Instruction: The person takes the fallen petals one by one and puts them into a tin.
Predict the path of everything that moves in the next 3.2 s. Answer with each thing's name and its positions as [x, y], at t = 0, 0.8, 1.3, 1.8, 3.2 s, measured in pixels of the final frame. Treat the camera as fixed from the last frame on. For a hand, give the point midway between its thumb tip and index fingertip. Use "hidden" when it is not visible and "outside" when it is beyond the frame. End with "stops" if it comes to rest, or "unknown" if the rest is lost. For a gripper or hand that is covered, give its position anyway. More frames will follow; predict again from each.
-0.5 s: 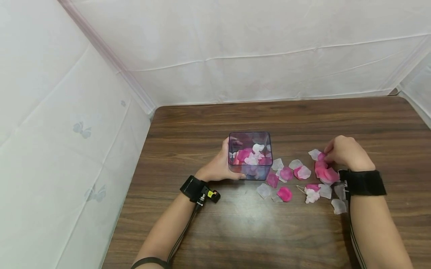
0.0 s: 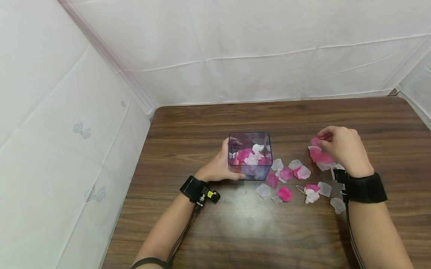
deep pink petal: [315, 141] [293, 136] [287, 140] [280, 139] hidden
right hand: [314, 140] [293, 137] [287, 143] [279, 143] unknown

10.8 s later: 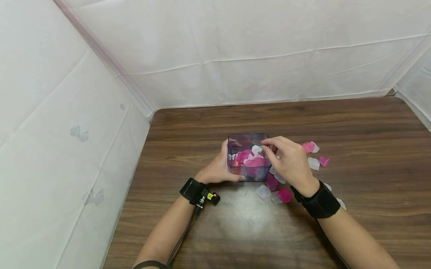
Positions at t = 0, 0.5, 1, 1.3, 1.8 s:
coral pink petal: hidden hidden hidden [302, 148] [291, 142]
right hand: [259, 147] [300, 134] [309, 145] [308, 136] unknown

